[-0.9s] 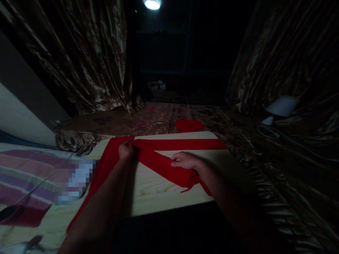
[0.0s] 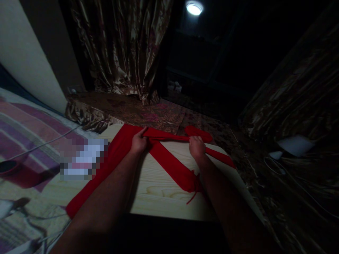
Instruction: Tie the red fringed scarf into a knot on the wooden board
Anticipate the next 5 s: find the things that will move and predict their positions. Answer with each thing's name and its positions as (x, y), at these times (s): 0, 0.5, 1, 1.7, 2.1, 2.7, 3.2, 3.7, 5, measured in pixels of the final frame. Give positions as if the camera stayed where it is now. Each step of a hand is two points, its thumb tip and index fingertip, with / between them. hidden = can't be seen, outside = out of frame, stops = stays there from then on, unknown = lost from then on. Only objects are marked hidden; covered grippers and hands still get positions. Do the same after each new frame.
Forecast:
red fringed scarf: (168, 137) (175, 143) stops
left hand: (147, 138)/(146, 128) (157, 145)/(159, 136) (158, 145)/(158, 139) stops
right hand: (191, 141)/(189, 141) (179, 166)/(182, 160) (197, 199)/(193, 195) (224, 170)/(219, 162) (227, 163)/(226, 158) (219, 157)/(218, 156) (203, 156)/(203, 155) (202, 153)/(204, 152) (197, 149)/(197, 144)

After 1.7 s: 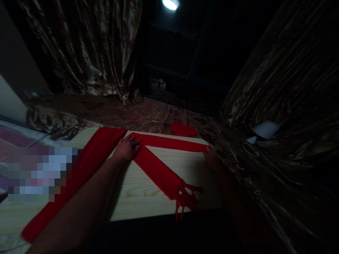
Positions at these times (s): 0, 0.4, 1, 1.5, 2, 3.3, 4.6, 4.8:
red fringed scarf: (159, 142) (160, 141) (160, 143) (160, 141) (160, 141) (160, 142) (167, 143) (168, 143)
left hand: (140, 145)/(140, 140) (140, 146)/(141, 140) (140, 146)/(140, 140) (140, 145)/(140, 140) (140, 146)/(141, 140) (140, 145)/(141, 140) (178, 154)/(177, 155) (181, 151)/(182, 152)
right hand: (207, 160)/(202, 153) (210, 153)/(209, 149) (202, 149)/(201, 147) (187, 150)/(187, 149) (186, 146)/(188, 146) (180, 143)/(179, 139) (185, 150)/(184, 152) unknown

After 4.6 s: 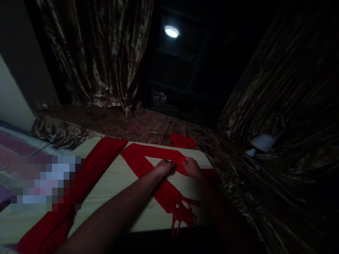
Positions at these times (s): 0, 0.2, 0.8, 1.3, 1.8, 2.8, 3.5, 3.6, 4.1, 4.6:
red fringed scarf: (165, 154) (166, 154) (169, 154) (170, 155) (174, 158) (163, 173) (155, 178) stops
left hand: (176, 165)/(175, 166) (178, 163)/(180, 164) (178, 163)/(180, 164) (174, 161)/(176, 161) (178, 165)/(179, 165) (159, 165)/(162, 161) (147, 174)/(148, 173) stops

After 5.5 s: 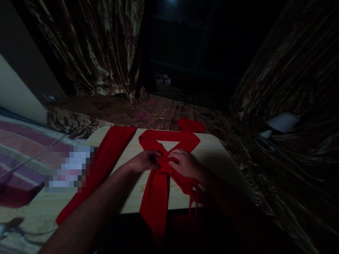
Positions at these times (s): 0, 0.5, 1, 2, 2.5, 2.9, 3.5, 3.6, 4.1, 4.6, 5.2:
red fringed scarf: (165, 162) (163, 166) (166, 166) (171, 169) (172, 166) (171, 167) (171, 165) (172, 165) (176, 166) (179, 162) (179, 168)
left hand: (159, 169)/(161, 157) (154, 176)/(156, 164) (160, 178)/(158, 175) (163, 172)/(169, 166) (169, 180)/(173, 169) (164, 174)/(159, 166) (158, 171)/(159, 165) (160, 172)/(163, 161) (174, 174)/(174, 164) (174, 166)/(177, 160) (177, 171)/(183, 158)
right hand: (170, 161)/(168, 158) (171, 167)/(166, 162) (177, 170)/(169, 167) (182, 174)/(178, 172) (183, 180)/(177, 178) (184, 180)/(179, 180) (187, 180)/(180, 178) (186, 180)/(179, 177) (182, 166)/(178, 166) (195, 168)/(189, 163) (182, 181)/(180, 175)

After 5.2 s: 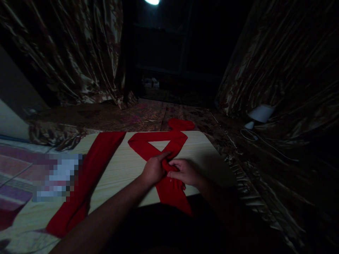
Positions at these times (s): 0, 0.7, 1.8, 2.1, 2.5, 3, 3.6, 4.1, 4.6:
red fringed scarf: (166, 164) (163, 159) (168, 157) (167, 150) (163, 151) (170, 152) (169, 163) (166, 165) (162, 162)
left hand: (165, 167)/(171, 154) (162, 154)/(163, 157) (162, 153)/(161, 156) (160, 147)/(161, 148) unknown
right hand: (168, 174)/(167, 169) (166, 184)/(166, 178) (220, 179)/(213, 172) (221, 145)/(218, 145) (220, 151)/(220, 150) (181, 169)/(177, 156) (179, 174)/(175, 173) (177, 159)/(173, 158) (167, 163)/(162, 157)

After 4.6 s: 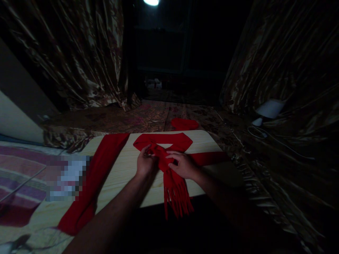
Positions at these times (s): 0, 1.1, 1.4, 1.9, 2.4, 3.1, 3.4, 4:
red fringed scarf: (165, 162) (171, 161) (170, 161) (165, 162) (169, 156) (172, 157) (170, 159) (170, 166)
left hand: (157, 156)/(152, 146) (165, 159)/(158, 149) (164, 159)/(158, 149) (146, 149)/(138, 147) (146, 145)/(141, 137) (146, 148)/(142, 142) (145, 150)/(141, 146) (157, 146)/(153, 136)
right hand: (170, 164)/(165, 158) (186, 135)/(187, 135) (187, 135)/(188, 132) (168, 149)/(169, 150) (155, 166)/(157, 160) (153, 179)/(154, 164) (154, 188)/(153, 167) (173, 143)/(180, 133)

